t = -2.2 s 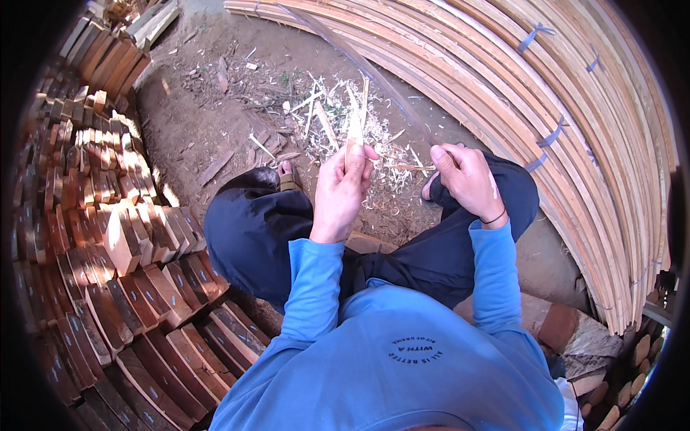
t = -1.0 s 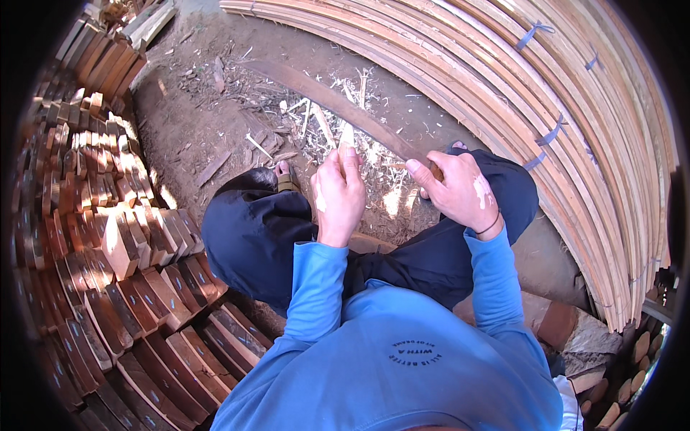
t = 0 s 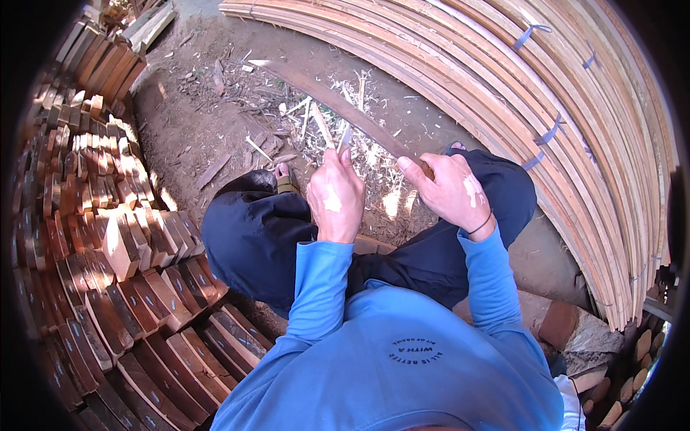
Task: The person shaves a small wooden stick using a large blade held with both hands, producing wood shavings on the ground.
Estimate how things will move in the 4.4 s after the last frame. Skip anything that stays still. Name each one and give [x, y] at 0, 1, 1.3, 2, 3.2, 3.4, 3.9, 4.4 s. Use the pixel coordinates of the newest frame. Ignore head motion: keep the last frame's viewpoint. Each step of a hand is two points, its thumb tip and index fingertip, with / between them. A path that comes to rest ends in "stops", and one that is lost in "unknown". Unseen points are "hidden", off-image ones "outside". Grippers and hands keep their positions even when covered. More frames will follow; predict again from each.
large machete with wooden handle: [343, 108] [341, 123] [337, 123] [340, 123] [335, 145] [331, 141] [330, 101] [329, 129]
small pale wooden stick: [344, 144] [341, 144] [342, 146] [342, 155] [337, 173] [337, 172] [345, 162] [337, 170]
left hand: [345, 154]/[340, 163] [343, 144]/[357, 163] [344, 146]/[355, 165] [334, 144]/[348, 160] [327, 151]/[336, 165] [329, 150]/[337, 167] [336, 147]/[344, 168] [333, 150]/[336, 171]
right hand: [401, 162]/[425, 179] [411, 180]/[429, 187] [399, 171]/[422, 173] [419, 179]/[435, 184] [419, 187]/[433, 191] [410, 181]/[428, 185] [415, 156]/[428, 173] [409, 165]/[430, 177]

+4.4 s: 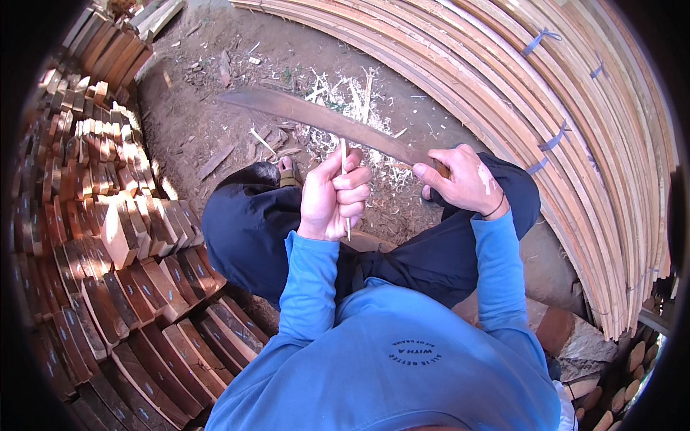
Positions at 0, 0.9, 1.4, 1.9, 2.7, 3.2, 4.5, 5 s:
large machete with wooden handle: [336, 124] [353, 92] [353, 117] [363, 89] [336, 122] [352, 78] [358, 85] [345, 121]
small pale wooden stick: [344, 165] [356, 145] [343, 140] [355, 140] [342, 146] [347, 138] [360, 145] [352, 155]
left hand: [341, 145]/[343, 166] [348, 149]/[358, 172] [348, 141]/[359, 156] [353, 150]/[364, 166] [344, 149]/[351, 164] [347, 151]/[353, 165] [358, 151]/[366, 167] [345, 148]/[353, 164]
right hand: [415, 164]/[436, 177] [414, 148]/[432, 165] [423, 179]/[436, 190] [416, 152]/[435, 164] [408, 171]/[426, 176] [404, 133]/[424, 148] [411, 144]/[429, 161] [429, 184]/[442, 192]

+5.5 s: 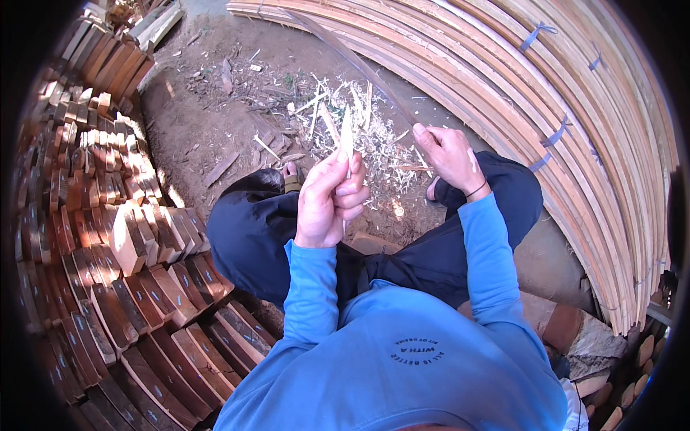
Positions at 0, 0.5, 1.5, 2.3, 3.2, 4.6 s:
large machete with wooden handle: [367, 71] [360, 102] [352, 138] [356, 126] [353, 138] [348, 140]
left hand: [341, 154]/[353, 167] [341, 146]/[345, 152] [344, 152]/[344, 155] stops
right hand: [411, 128]/[424, 148] [424, 172]/[444, 183] [419, 196]/[444, 206] [422, 181]/[443, 195] [417, 193]/[445, 206] [406, 190]/[437, 195]

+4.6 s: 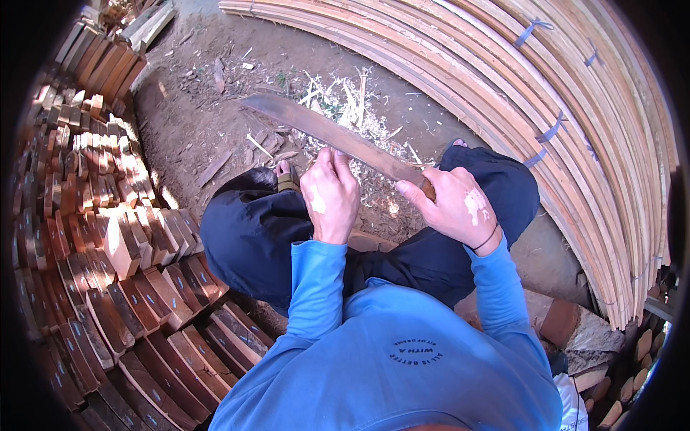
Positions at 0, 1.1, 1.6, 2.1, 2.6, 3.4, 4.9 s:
large machete with wooden handle: [341, 138] [353, 106] [353, 122] [348, 110] [351, 133] [341, 110] [353, 96]
small pale wooden stick: [332, 154] [352, 143] [343, 144] [350, 145] [340, 148] [348, 146] [346, 140]
right hand: [400, 188]/[432, 193] [400, 156]/[426, 163] [416, 178]/[441, 194] [403, 155]/[429, 170] [415, 186]/[445, 196] [388, 146]/[416, 159] [420, 161]/[435, 183]

